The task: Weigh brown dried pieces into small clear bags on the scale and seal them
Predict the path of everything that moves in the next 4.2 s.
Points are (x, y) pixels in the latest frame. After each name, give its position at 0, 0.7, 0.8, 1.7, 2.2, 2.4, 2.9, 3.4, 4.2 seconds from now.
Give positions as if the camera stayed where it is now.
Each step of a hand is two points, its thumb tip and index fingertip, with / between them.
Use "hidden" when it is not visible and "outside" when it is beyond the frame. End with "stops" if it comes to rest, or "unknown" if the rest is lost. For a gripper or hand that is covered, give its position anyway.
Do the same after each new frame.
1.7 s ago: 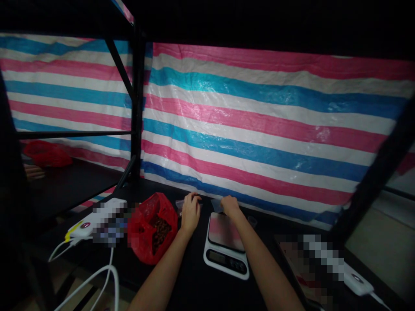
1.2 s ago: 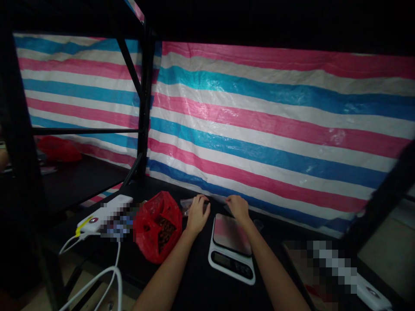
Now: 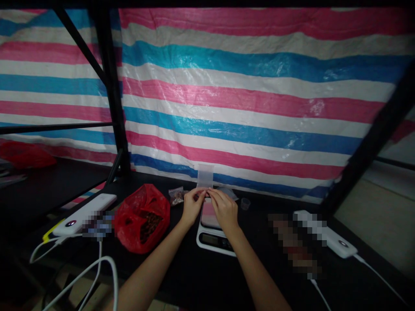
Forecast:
small clear zip bag: (205, 177) (201, 186) (201, 185) (201, 186) (205, 186) (204, 186) (202, 187) (206, 196) (202, 188)
left hand: (206, 191)/(208, 190) (207, 193)/(208, 199) (207, 193)/(208, 200) (207, 193)/(210, 197) (207, 194)/(209, 198) (206, 194)/(209, 197) (208, 195)/(208, 198) (209, 199)/(208, 202) (208, 196)/(208, 203)
right hand: (212, 197)/(207, 190) (211, 192)/(208, 194) (211, 193)/(209, 194) (211, 194)/(210, 195) (211, 194)/(210, 194) (211, 194)/(209, 194) (212, 196)/(210, 196) (212, 195)/(211, 197) (210, 197)/(210, 202)

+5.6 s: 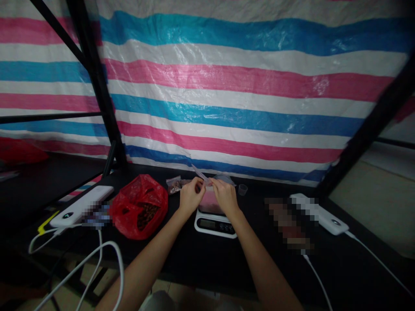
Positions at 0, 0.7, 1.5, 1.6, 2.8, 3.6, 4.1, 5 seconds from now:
small clear zip bag: (202, 176) (204, 185) (202, 183) (201, 184) (206, 190) (208, 199) stops
small clear plastic cup: (243, 189) (243, 189) (243, 189) (243, 189) hidden (241, 183) (217, 182) (146, 207)
red plastic bag of brown dried pieces: (139, 207) (139, 207) (139, 207) (139, 207) (139, 207) (139, 207) (139, 207) (141, 216)
left hand: (204, 186)/(205, 185) (203, 191)/(208, 183) (208, 190)/(205, 175) (208, 190)/(205, 175) (215, 196)/(212, 185) (210, 188)/(209, 177) (190, 183)/(194, 180) (127, 231)/(113, 215)
right hand: (213, 184)/(208, 179) (212, 183)/(211, 185) (213, 179)/(210, 179) (212, 178)/(210, 179) (237, 178)/(235, 174) (236, 186)/(241, 178) (214, 187)/(215, 178) (159, 204)/(155, 204)

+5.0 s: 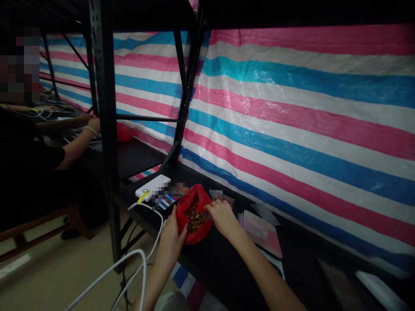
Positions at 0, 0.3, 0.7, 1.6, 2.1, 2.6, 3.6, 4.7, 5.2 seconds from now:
small clear zip bag: (254, 226) (254, 226) (254, 226) (254, 226) (254, 226) (254, 226) (261, 216) (259, 211) (259, 211)
small clear plastic cup: (204, 210) (202, 213) (200, 212) (216, 205) (272, 214) (269, 216) (281, 217) (277, 214) (273, 212)
left hand: (183, 223)/(175, 205) (185, 221)/(180, 204) (186, 214)/(179, 203) (193, 220)/(194, 208) (209, 232)/(210, 234) (193, 214)/(194, 212) (269, 226)/(268, 213) (268, 218)/(267, 209) (269, 218)/(267, 209)
right hand: (211, 211)/(206, 209) (206, 212)/(203, 211) (207, 215)/(200, 210) (212, 211)/(211, 199) (265, 217)/(267, 207) (264, 219)/(265, 208) (275, 217)/(278, 207) (271, 217)/(276, 210) (275, 216)/(275, 205)

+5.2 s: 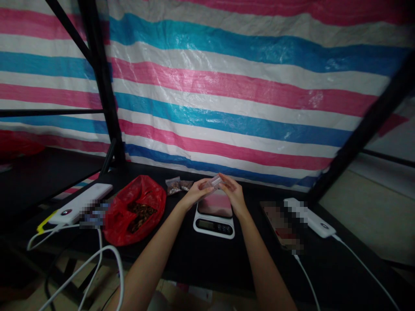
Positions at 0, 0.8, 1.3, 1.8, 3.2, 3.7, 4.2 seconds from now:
small clear zip bag: (207, 185) (218, 199) (210, 203) stops
small clear plastic cup: (217, 181) (227, 176) (215, 189) (167, 212) (160, 199) (157, 202) (154, 206)
left hand: (214, 188)/(215, 181) (224, 206)/(224, 187) (173, 209)/(177, 202) (125, 229)/(103, 216) (121, 217)/(117, 216) (131, 216)/(122, 209) unknown
right hand: (220, 184)/(220, 175) (234, 178)/(232, 174) (219, 197)/(215, 178) (166, 224)/(163, 203) (164, 199)/(159, 196) (162, 199)/(161, 200) (156, 206)/(153, 202)

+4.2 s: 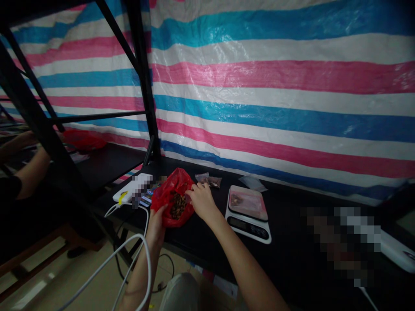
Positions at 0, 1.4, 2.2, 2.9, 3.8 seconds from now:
small clear zip bag: (243, 202) (243, 202) (243, 202) (245, 184) (242, 185)
small clear plastic cup: (188, 198) (185, 197) (246, 176) (260, 178) (255, 179)
right hand: (190, 198)/(186, 194) (184, 205)/(182, 193) (244, 182)/(247, 170) (263, 181)/(265, 172) (261, 183)/(261, 172)

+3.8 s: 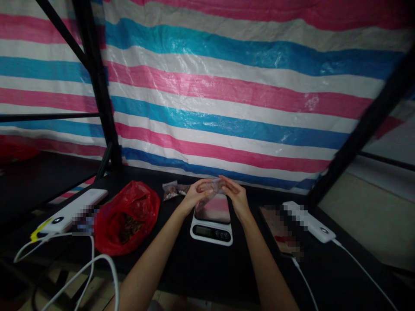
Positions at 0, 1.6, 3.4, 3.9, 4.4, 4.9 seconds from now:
small clear zip bag: (206, 192) (215, 201) (209, 208) stops
small clear plastic cup: (217, 184) (220, 218) outside (127, 221) (125, 219) (139, 212)
left hand: (214, 192)/(213, 182) (222, 205)/(221, 191) (137, 204)/(142, 199) (110, 222)/(115, 208) (104, 214)/(120, 196) (138, 199)/(139, 201)
right hand: (222, 187)/(223, 177) (217, 189)/(216, 187) outside (118, 228)/(122, 213) (121, 223)/(120, 215) (131, 214)/(134, 208)

